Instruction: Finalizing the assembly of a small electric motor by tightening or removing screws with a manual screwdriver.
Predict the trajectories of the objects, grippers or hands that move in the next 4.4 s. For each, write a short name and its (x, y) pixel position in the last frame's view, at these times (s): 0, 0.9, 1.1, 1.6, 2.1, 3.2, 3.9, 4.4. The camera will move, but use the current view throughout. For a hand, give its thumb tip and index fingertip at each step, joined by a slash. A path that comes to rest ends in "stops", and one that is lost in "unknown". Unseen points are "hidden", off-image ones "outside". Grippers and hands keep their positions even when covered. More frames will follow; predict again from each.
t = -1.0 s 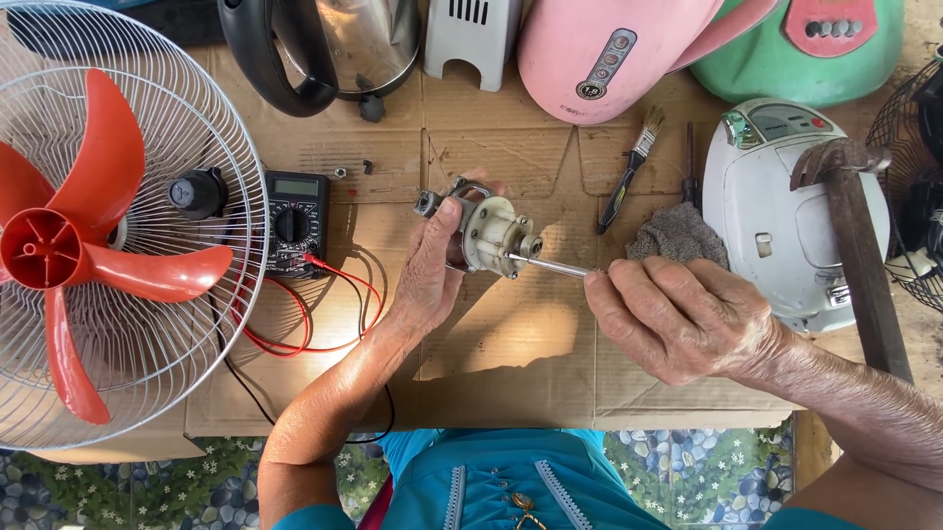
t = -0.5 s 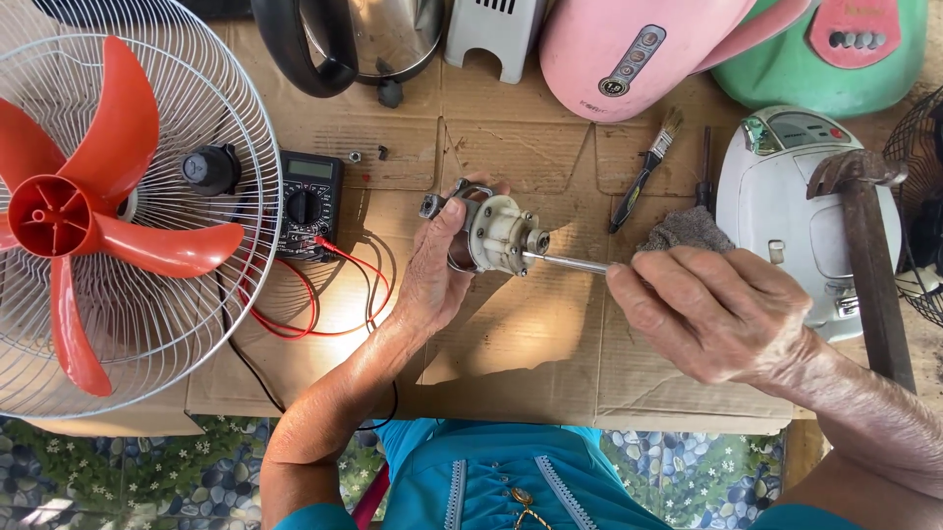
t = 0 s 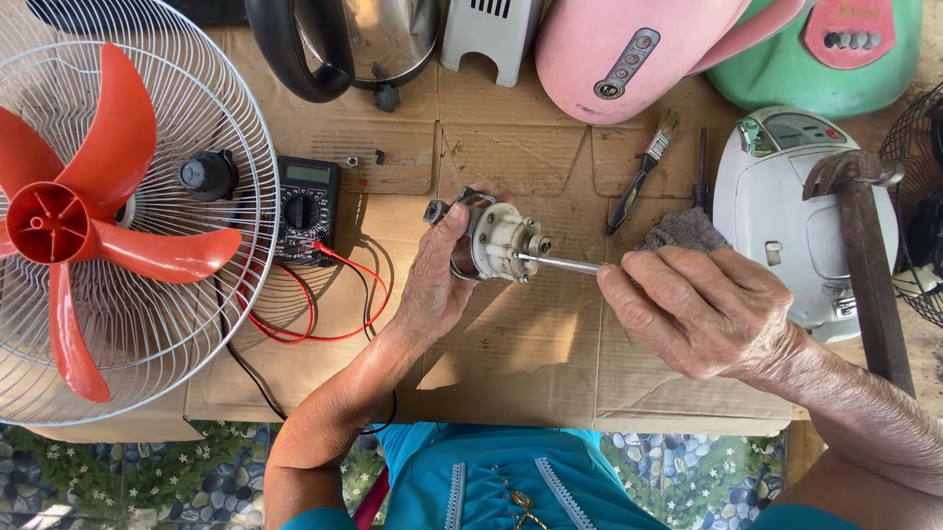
small electric motor with white plastic gearbox: (491, 238) (466, 231) (463, 230) (466, 228) (455, 216) (442, 222) (453, 223) (455, 230)
screwdriver with silver shaft: (595, 269) (576, 258) (580, 257) (582, 256) (570, 243) (562, 252) (550, 244) (552, 262)
left hand: (461, 207)/(494, 190) (444, 213)/(443, 175) (445, 218)/(436, 168) (454, 245)/(425, 173) (425, 200)/(436, 160) (425, 227)/(406, 164) (425, 202)/(446, 173) (430, 211)/(438, 176)
right hand: (623, 269)/(611, 274) (601, 265)/(590, 253) (589, 255)/(592, 246) (580, 263)/(583, 253) (589, 251)/(585, 234) (567, 243)/(564, 268) (563, 261)/(546, 238) (572, 275)/(560, 244)

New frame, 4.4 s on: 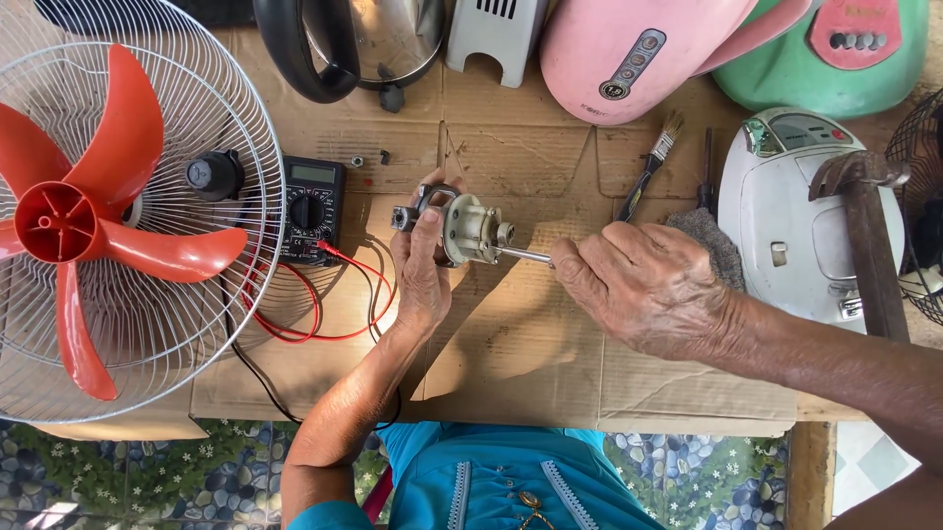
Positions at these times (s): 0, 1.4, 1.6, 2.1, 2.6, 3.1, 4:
screwdriver with silver shaft: (554, 261) (573, 253) (563, 257) (558, 262) (563, 262) (573, 263) (588, 251)
left hand: (433, 208)/(440, 174) (441, 210)/(447, 172) (434, 207)/(451, 174) (428, 209)/(444, 175) (434, 216)/(436, 178) (442, 220)/(440, 175) (397, 198)/(453, 170)
right hand: (574, 273)/(563, 242) (596, 254)/(592, 246) (574, 251)/(557, 234) (586, 261)/(561, 241) (586, 267)/(569, 242) (577, 270)/(578, 250) (585, 260)/(586, 242)

